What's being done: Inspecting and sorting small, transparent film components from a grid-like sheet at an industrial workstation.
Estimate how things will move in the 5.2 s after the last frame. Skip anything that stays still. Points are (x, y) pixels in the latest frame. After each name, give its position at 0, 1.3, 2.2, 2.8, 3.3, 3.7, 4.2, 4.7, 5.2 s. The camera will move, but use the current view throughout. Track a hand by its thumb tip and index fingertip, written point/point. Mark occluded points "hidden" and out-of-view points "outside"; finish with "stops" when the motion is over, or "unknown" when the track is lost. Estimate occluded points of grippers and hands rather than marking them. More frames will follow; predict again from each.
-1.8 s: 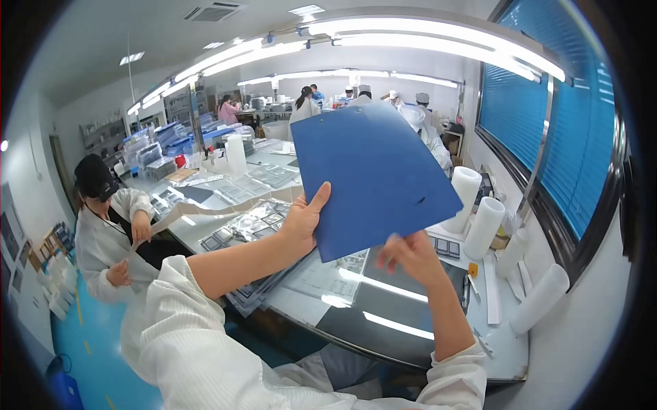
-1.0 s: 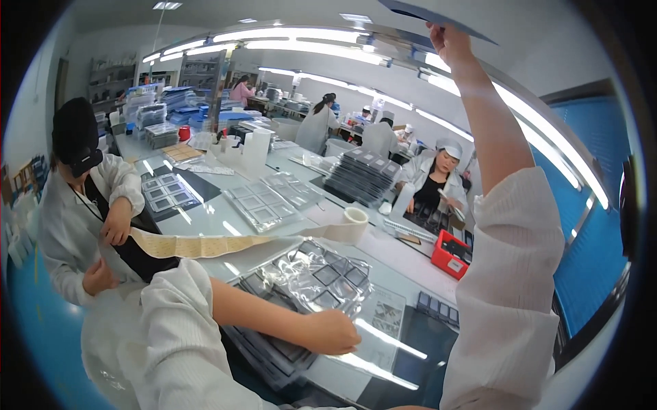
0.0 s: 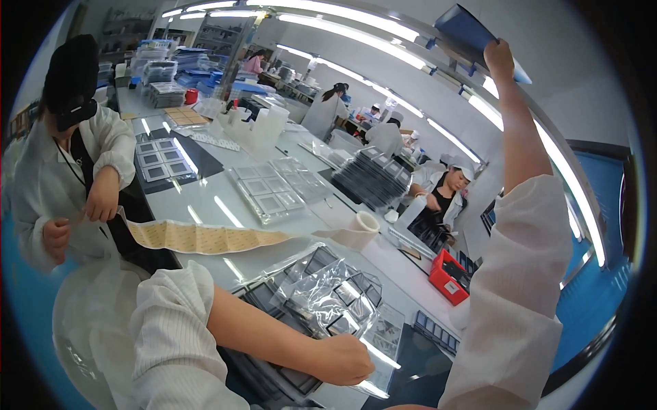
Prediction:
crinkled clear film piece with several black frames: (344, 302) (344, 302) (399, 311) (429, 319) (391, 291) (402, 297) stops
small black-framed film offcut: hidden hidden hidden hidden (363, 281) (363, 281) (416, 252) (393, 282) (393, 282)
left hand: (366, 376)/(353, 370) (367, 303)/(366, 295) (410, 274)/(398, 272) (400, 294)/(388, 293) (336, 285)/(325, 278) (321, 268)/(314, 248) (335, 269)/(328, 246) (339, 291)/(339, 276) (328, 264)/(327, 258)
right hand: (491, 39)/(497, 41) (398, 306)/(392, 301) (415, 280)/(377, 288) (424, 301)/(421, 302) (412, 283)/(429, 283) (367, 269)/(364, 278) (429, 243)/(424, 241) (383, 296)/(379, 301) (364, 284)/(366, 289)

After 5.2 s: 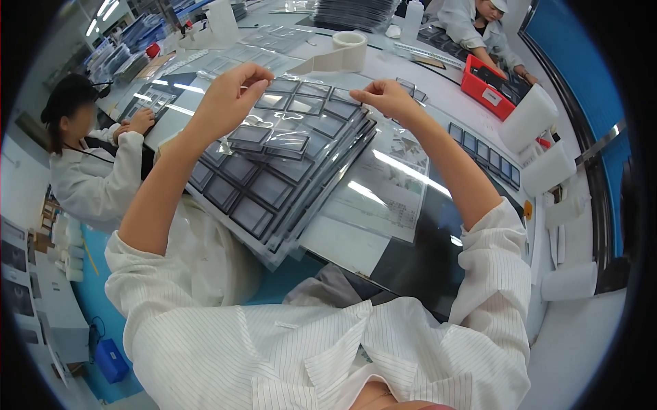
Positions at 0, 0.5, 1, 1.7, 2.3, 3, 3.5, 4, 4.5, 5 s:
large clear film sheet with black frame grid: (291, 123) (344, 21) (457, 65) (478, 116) (505, 165) (510, 273) (443, 233) (423, 245) (419, 255) (438, 274)
left hand: (265, 84)/(269, 79) (234, 81)/(239, 74) (261, 101)/(259, 93) (269, 109)/(268, 97) (329, 132)/(327, 104) (489, 197)/(497, 115) (465, 162)/(449, 169) (392, 213)/(389, 177) (393, 177)/(387, 168) (406, 169)/(397, 166)
right hand: (351, 95)/(363, 102) (423, 26)/(417, 29) (490, 13)/(478, 14) (535, 19)/(524, 26) (568, 44)/(555, 50) (596, 124)/(573, 114) (505, 162)/(456, 182) (478, 253)/(477, 250) (476, 248)/(471, 249) (495, 277)/(498, 274)

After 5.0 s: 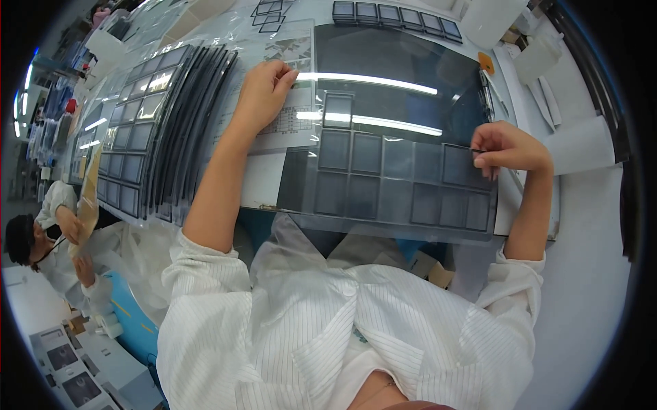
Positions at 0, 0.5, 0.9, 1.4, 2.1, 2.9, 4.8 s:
large clear film sheet with black frame grid: (397, 179) (404, 181) (393, 178) (401, 179) (407, 175) (418, 162) (416, 166)
left hand: (296, 74)/(289, 76) (336, 85)/(324, 85) (318, 86)/(310, 83) (336, 78)/(324, 81) (349, 82)/(352, 95) (353, 87)/(361, 107) (356, 96)/(356, 117)
right hand: (476, 164)/(480, 158) (459, 136)/(475, 151) (445, 127)/(465, 150) (464, 166)/(474, 162) (404, 87)/(393, 97) (426, 94)/(422, 111) (390, 84)/(397, 111)

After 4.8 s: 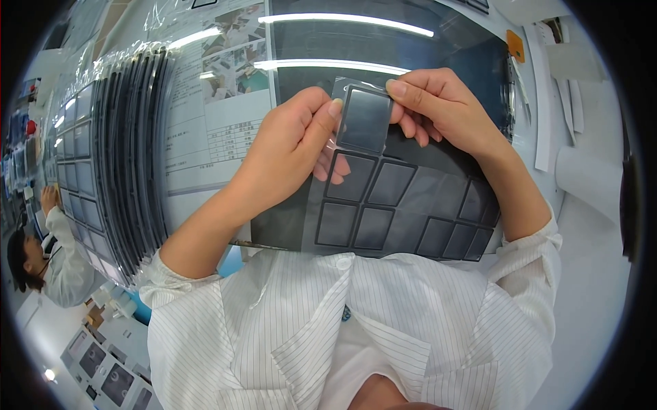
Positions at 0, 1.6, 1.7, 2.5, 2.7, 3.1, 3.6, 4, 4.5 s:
large clear film sheet with black frame grid: (413, 210) (411, 211) (411, 211) (422, 176) (424, 178) (427, 186) stops
left hand: (340, 104)/(340, 130) (352, 111)/(348, 139) (356, 114)/(350, 141) (342, 91)/(332, 123) (341, 98)/(325, 130) (337, 100)/(321, 138) stops
right hand: (391, 82)/(396, 119) (401, 76)/(401, 110) (401, 74)/(401, 109) (484, 144)/(486, 157) (487, 143)/(490, 157) (486, 149)/(491, 165) (490, 152)/(494, 169) stops

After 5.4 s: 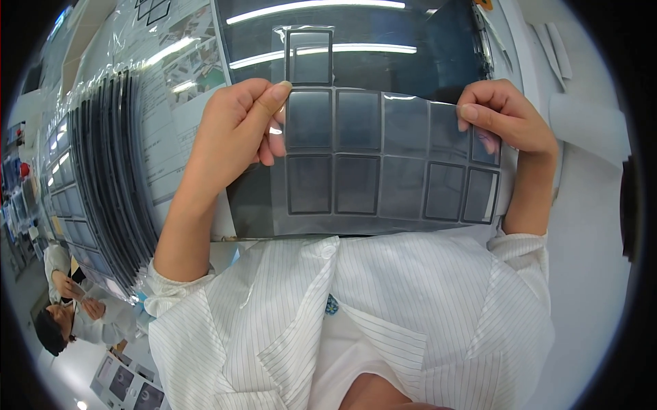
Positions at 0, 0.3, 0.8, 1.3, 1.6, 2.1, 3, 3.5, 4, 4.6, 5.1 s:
large clear film sheet with black frame grid: (402, 157) (365, 142) (361, 132) (350, 131) (344, 129) (344, 130) (347, 127) (337, 106) (337, 106) (342, 103) (320, 101)
left hand: (286, 85)/(280, 122) (246, 73)/(247, 108) (245, 71)/(245, 101) (209, 66)/(212, 97) (204, 66)/(205, 99) (203, 68)/(205, 100) (208, 68)/(209, 95) (203, 74)/(205, 97) (196, 69)/(202, 89) stops
right hand: (463, 109)/(470, 128) (461, 103)/(453, 109) (472, 100)/(470, 115) (467, 86)/(480, 120) (466, 90)/(479, 123) (465, 93)/(477, 126) (464, 90)/(474, 119) (459, 90)/(456, 90) (469, 85)/(462, 90) (478, 92)/(468, 92) unknown

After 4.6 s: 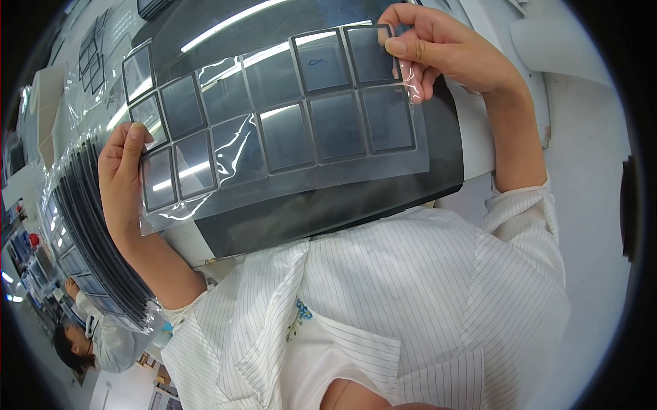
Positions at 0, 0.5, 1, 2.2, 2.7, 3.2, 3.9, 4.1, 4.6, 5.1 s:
large clear film sheet with black frame grid: (256, 112) (254, 112) (256, 112) (258, 111) (260, 111) (265, 112) (269, 111) (269, 111) (291, 103) (303, 98)
left hand: (133, 124)/(146, 141) (133, 126)/(145, 140) (133, 125)/(146, 142) (132, 126)/(147, 143) (132, 126)/(146, 143) (145, 124)/(158, 141) (149, 123)/(160, 141) (150, 124)/(161, 141) (175, 122)/(184, 143) (182, 120)/(195, 139)

